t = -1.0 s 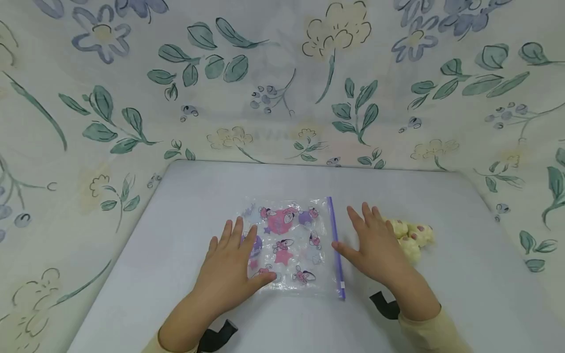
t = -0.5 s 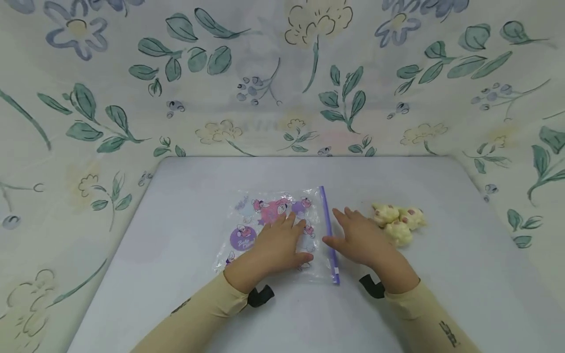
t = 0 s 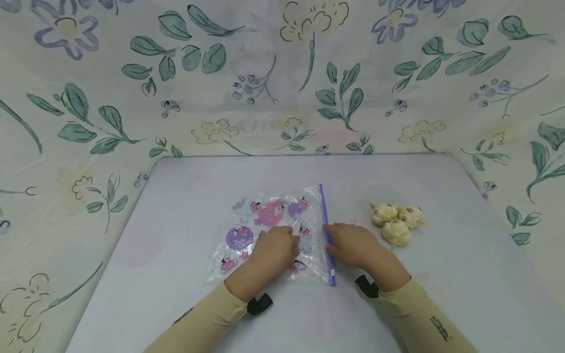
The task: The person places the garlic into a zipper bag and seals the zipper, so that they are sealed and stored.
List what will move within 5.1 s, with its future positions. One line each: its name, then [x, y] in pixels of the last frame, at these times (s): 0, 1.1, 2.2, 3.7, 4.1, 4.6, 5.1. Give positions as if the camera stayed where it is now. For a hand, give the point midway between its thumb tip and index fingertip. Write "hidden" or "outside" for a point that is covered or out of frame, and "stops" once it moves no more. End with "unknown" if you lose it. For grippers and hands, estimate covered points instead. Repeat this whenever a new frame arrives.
left hand: [284, 245] [277, 227] [279, 248] [299, 248] [277, 246] [282, 236] [277, 249]
right hand: [311, 235] [313, 231] [304, 232] [295, 231] [299, 229] stops

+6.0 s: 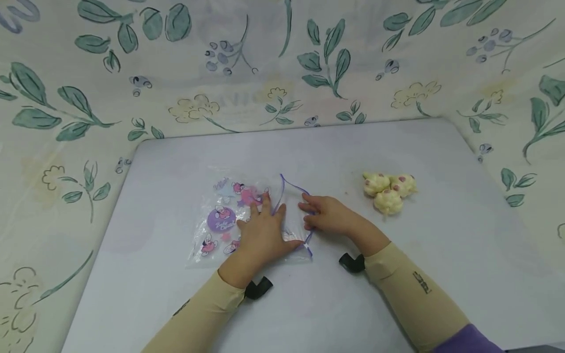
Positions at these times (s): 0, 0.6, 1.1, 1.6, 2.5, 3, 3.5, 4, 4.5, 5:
right hand: [289, 206] [288, 207] [288, 207] [288, 207] [287, 211] [287, 211] [288, 211] [288, 210] [318, 190] [373, 196]

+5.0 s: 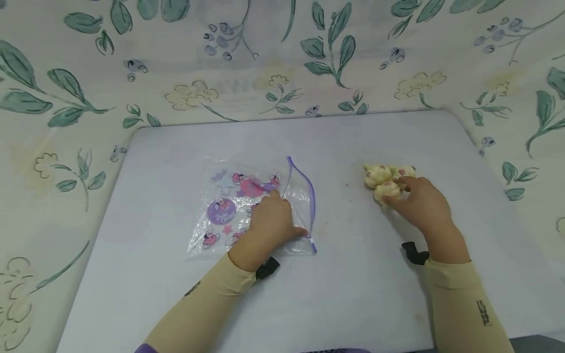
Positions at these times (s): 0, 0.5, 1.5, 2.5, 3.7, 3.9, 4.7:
pale garlic bulb: [387, 193] [386, 193] [381, 200] [321, 209] [300, 198] [299, 196] [288, 187]
right hand: [374, 189] [370, 191] [364, 202] [306, 208] [295, 205] [293, 204] [283, 202]

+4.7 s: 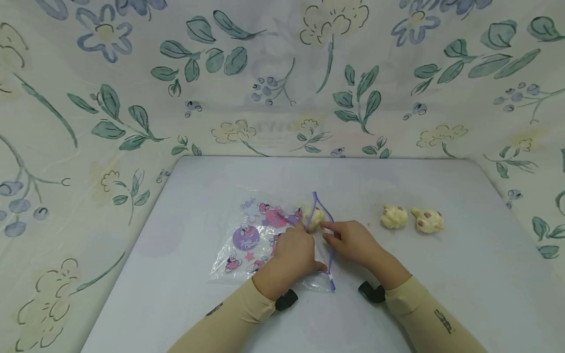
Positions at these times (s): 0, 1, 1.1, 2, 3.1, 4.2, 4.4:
pale garlic bulb: [313, 217] [308, 215] [309, 215] [309, 214] [309, 213] [303, 209] [303, 209]

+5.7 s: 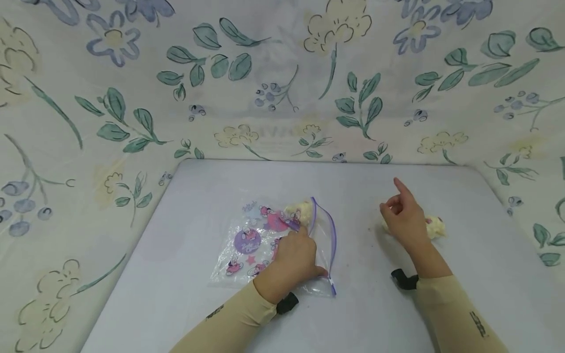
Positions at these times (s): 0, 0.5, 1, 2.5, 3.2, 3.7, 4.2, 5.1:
pale garlic bulb: hidden [393, 215] [393, 215] [381, 222] [362, 216] [345, 226] [333, 238] [323, 239]
right hand: [368, 192] [373, 208] [376, 213] [361, 218] [344, 214] [330, 224] [324, 236] [323, 240]

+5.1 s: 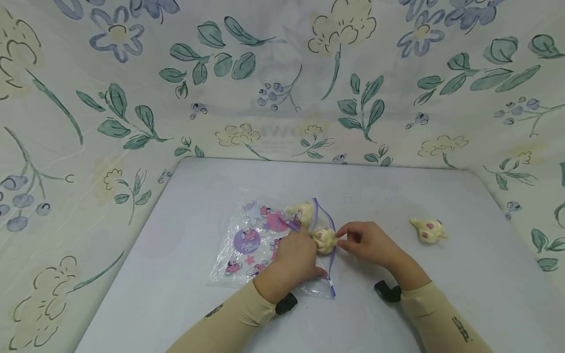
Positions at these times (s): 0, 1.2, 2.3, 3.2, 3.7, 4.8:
pale garlic bulb: [324, 240] [322, 236] [321, 229] [322, 231] [321, 231] [318, 227]
right hand: [323, 241] [318, 244] [316, 239] [320, 237] [317, 239] [308, 241]

